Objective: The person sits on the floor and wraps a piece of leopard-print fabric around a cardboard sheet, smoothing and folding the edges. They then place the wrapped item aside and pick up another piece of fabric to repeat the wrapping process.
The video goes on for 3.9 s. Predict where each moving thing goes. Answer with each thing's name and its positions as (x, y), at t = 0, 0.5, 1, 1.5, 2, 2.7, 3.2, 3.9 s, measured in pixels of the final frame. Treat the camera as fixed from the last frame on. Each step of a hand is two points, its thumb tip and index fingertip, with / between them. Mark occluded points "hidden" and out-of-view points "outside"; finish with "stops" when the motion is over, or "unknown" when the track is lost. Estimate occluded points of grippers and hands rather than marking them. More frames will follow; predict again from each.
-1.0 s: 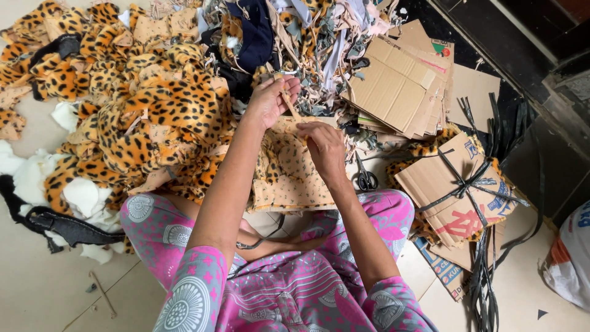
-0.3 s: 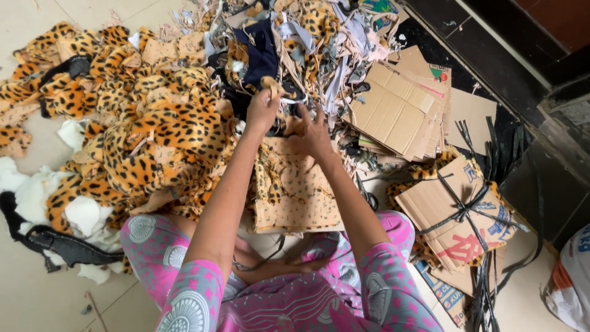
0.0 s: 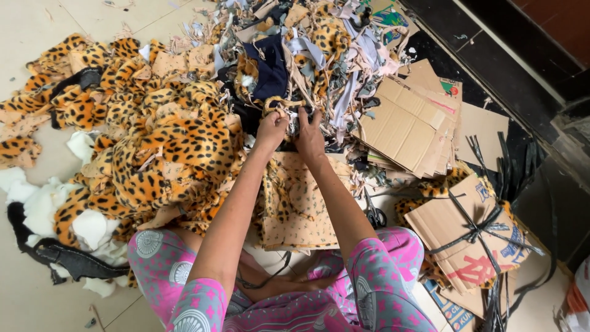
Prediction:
bunch of mixed fabric scraps: (289, 111) (303, 107) (311, 162) (318, 195) (310, 193) (311, 200) (306, 196) (297, 190)
left hand: (288, 118)/(286, 119) (286, 96)/(300, 119) (309, 140)/(306, 134) (318, 199)/(291, 170) (302, 207)/(293, 194) (298, 188)/(286, 181) (289, 189)/(292, 174) (291, 199)/(292, 176)
right hand: (295, 136)/(302, 109) (322, 109)/(330, 93) (311, 182)/(315, 170) (342, 190)/(336, 191) (316, 194)/(336, 178) (327, 194)/(339, 176) (310, 196)/(325, 170) (296, 198)/(301, 176)

